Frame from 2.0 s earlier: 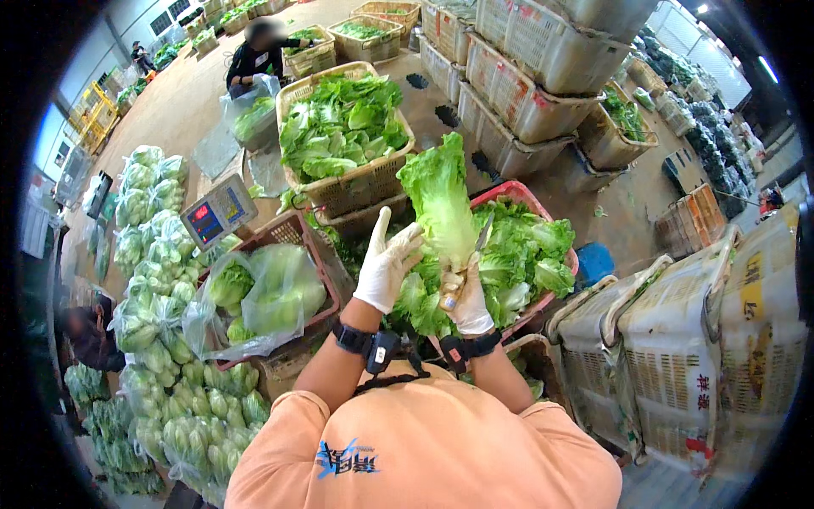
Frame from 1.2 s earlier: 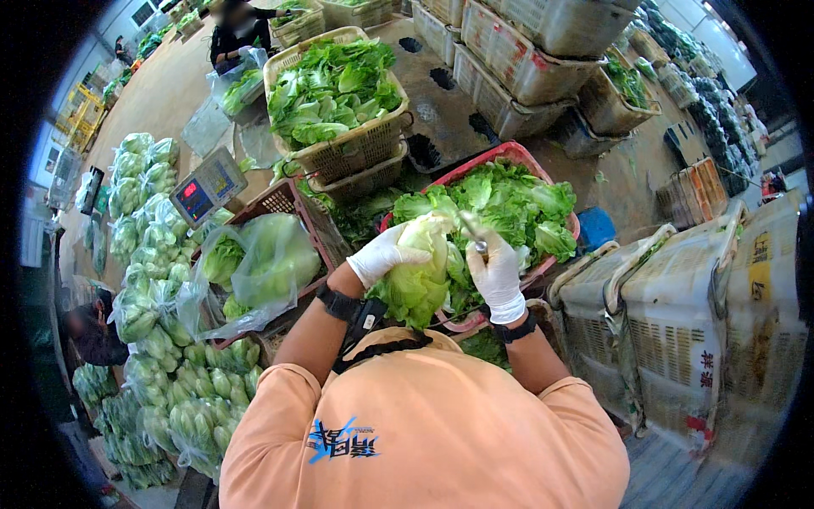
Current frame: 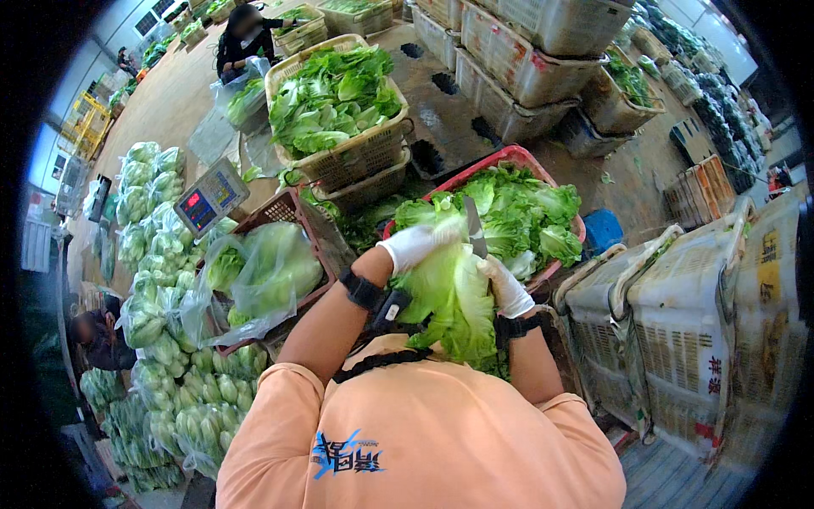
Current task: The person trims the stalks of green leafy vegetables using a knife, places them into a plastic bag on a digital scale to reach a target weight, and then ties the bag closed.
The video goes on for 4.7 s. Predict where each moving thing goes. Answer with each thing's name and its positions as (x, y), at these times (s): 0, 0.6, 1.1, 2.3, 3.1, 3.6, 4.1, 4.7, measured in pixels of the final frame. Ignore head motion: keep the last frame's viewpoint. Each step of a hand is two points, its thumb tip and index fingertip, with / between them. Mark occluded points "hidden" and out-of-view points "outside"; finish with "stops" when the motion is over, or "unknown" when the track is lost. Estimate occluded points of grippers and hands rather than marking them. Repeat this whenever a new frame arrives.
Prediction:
knife with wooden handle: (477, 237) (487, 237) (453, 241) (459, 223) (531, 257) (523, 247) (369, 206) (252, 266)
head of green lettuce: (445, 277) (446, 269) (458, 281) (401, 238) (441, 249) (400, 225) (206, 281) (206, 280)
left hand: (458, 237)/(461, 234) (426, 246)/(450, 236) (447, 268)/(457, 244) (366, 210)/(396, 202) (413, 207)/(436, 211) (417, 209)/(409, 198) (311, 296)/(248, 254) (172, 319)/(166, 313)
right hand: (479, 264)/(465, 262) (483, 245)/(481, 233) (477, 260)/(474, 246) (453, 237)/(443, 242) (523, 255)/(512, 261) (488, 255)/(497, 246) (351, 254)/(355, 230) (251, 295)/(258, 259)

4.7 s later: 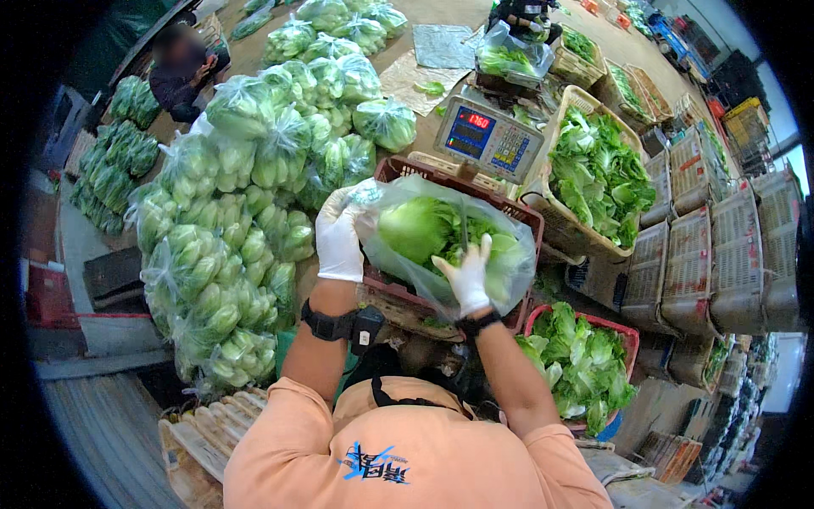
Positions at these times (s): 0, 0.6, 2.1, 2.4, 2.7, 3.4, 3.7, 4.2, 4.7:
knife with wooden handle: (464, 239) (550, 419) (407, 489) outside (531, 491) (574, 430) (578, 424) (601, 430) hidden
head of green lettuce: (483, 248) (521, 273) hidden hidden hidden hidden hidden hidden hidden
head of green lettuce: hidden hidden (491, 468) (516, 479) (509, 485) (537, 429) (548, 428) (593, 417) (614, 442)
left hand: (362, 204)/(362, 189) (525, 299)/(535, 238) (494, 473)/(505, 465) (516, 483)/(532, 470) (542, 489)/(552, 462) (565, 427)/(568, 415) (569, 425)/(575, 416) (600, 420)/(614, 400) (604, 443)/(624, 445)
right hand: (435, 259)/(473, 240) (525, 418)/(532, 415) (408, 480)/(405, 478) (450, 508)/(446, 505) (508, 489)/(517, 481) (565, 450)/(579, 445) (578, 443)/(586, 439) (595, 435)/(586, 423) (608, 473)/(620, 458)

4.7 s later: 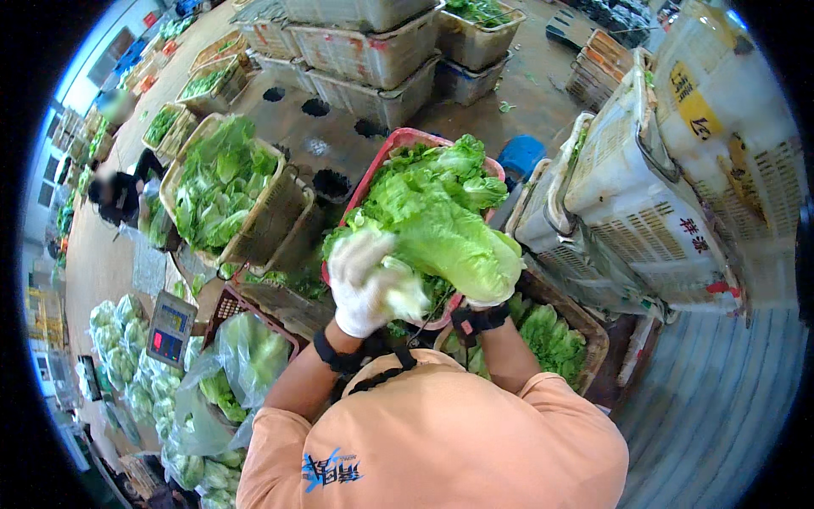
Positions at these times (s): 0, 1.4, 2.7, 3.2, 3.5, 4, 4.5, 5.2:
knife with wooden handle: hidden hidden (333, 285) (349, 263) (332, 297) (343, 270) (429, 204) (237, 311)
head of green lettuce: (452, 239) (314, 242) (231, 353) (257, 335) (251, 332) (255, 321) (260, 316) (187, 436)
left hand: (409, 290)/(414, 264) (349, 272)/(335, 239) (227, 364)/(243, 313) (240, 329)/(257, 304) (249, 321)/(262, 302) (249, 319)/(266, 299) (244, 332)/(257, 303) (201, 439)/(199, 421)
right hand: (509, 242)/(483, 229) (392, 295)/(389, 284) (324, 311)/(328, 303) (337, 306)/(345, 290) (313, 309)/(316, 287) (325, 291)/(330, 284) (404, 229)/(412, 224) (240, 342)/(242, 325)

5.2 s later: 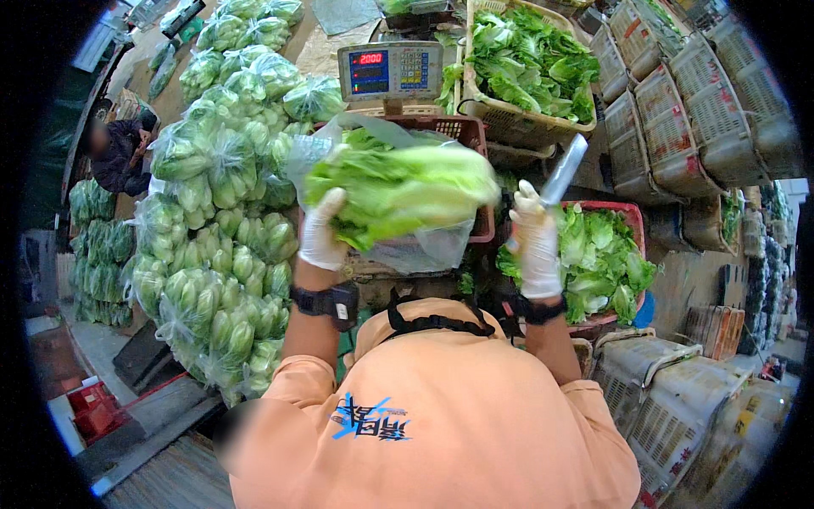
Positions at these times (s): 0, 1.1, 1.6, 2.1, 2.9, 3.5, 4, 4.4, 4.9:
knife with wooden handle: (555, 186) (549, 184) (456, 181) (588, 224) (492, 418) (476, 413) (467, 408) (478, 415) (511, 432)
head of green lettuce: (401, 191) (423, 176) (418, 180) (418, 180) hidden hidden hidden hidden hidden
head of green lettuce: hidden hidden hidden hidden (502, 393) (502, 393) (505, 392) (510, 394) (546, 400)
clear plastic bag of lettuce: (388, 204) (410, 181) (394, 180) (401, 176) (408, 173) stops
left hand: (337, 190)/(344, 168) (402, 193)/(406, 184) (339, 146)/(329, 135) (330, 125)/(346, 124) (534, 340)/(527, 342) (457, 338)/(453, 331) (466, 387)/(461, 390) (478, 389)/(464, 382) (514, 393)/(502, 401)
right hand: (524, 200)/(523, 187) (520, 193)/(523, 194) (469, 202)/(489, 187) (552, 236)/(563, 220) (482, 414)/(479, 415) (474, 402)/(469, 402) (465, 394)/(464, 393) (478, 407)/(474, 407) (510, 420)/(507, 420)

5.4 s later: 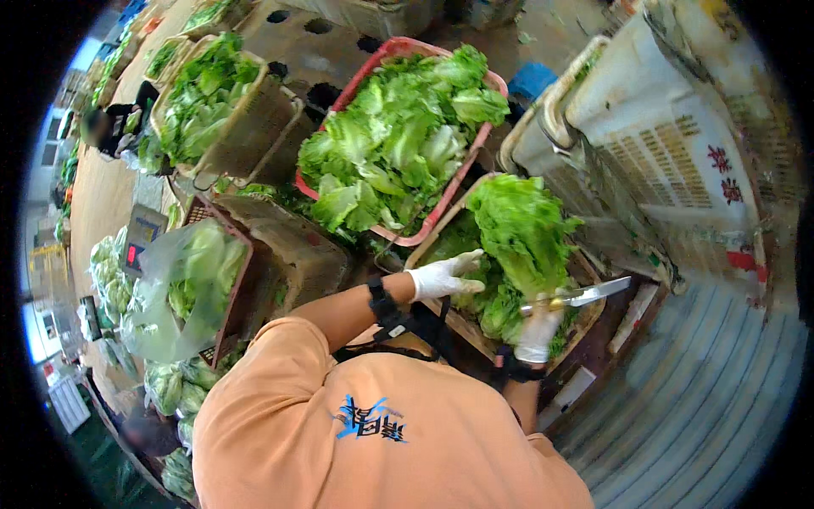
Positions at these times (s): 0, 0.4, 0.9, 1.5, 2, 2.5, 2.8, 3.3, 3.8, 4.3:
knife with wooden handle: (580, 296) (409, 210) (293, 221) (429, 162) (290, 127) (317, 145) (410, 100) (438, 69) (418, 76) (437, 89)
head of green lettuce: (524, 237) (340, 277) (253, 282) (242, 234) (285, 218) (283, 205) (357, 171) (369, 143) (367, 148) (420, 164)
left hand: (480, 287)/(480, 255) (358, 257)/(371, 178) (268, 254)/(296, 211) (264, 223)/(289, 183) (273, 174)/(306, 169) (273, 177)/(299, 169) (270, 126)/(298, 116) (327, 178)/(366, 151) (318, 168)/(328, 156) (302, 150)/(326, 144)
right hand: (540, 295)/(549, 290) (411, 260)/(412, 227) (331, 233)/(306, 211) (431, 169)/(436, 165) (301, 159)/(311, 163) (308, 201)/(323, 176) (396, 152)/(385, 136) (420, 121)/(404, 107) (405, 125)/(392, 119) (423, 133)/(407, 129)

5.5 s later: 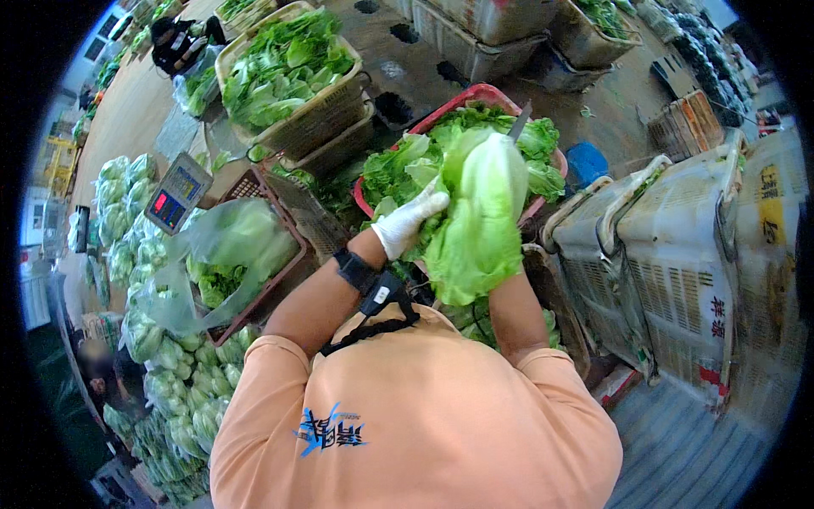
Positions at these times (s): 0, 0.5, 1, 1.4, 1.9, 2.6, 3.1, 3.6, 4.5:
knife with wooden handle: (519, 125) (478, 162) (480, 156) (482, 152) (438, 144) (336, 135) (449, 117) (221, 200) (244, 261)
head of green lettuce: (481, 214) (434, 199) (488, 201) (428, 197) (392, 197) (312, 242) (291, 244) (209, 252) (236, 255)
left hand: (443, 196)/(453, 179) (421, 199)/(418, 181) (427, 193)/(392, 146) (412, 201)/(422, 187) (314, 212)/(346, 169) (303, 250)/(324, 208) (260, 248)/(296, 228) (187, 306)/(149, 323) (164, 333)/(164, 321)
right hand: (483, 178)/(465, 167) (458, 207)/(456, 187) (509, 207)/(491, 196) (468, 189)/(467, 186) (411, 190)/(408, 175) (348, 202)/(354, 186) (435, 166)/(445, 164) (223, 258)/(230, 230) (245, 271)/(252, 261)

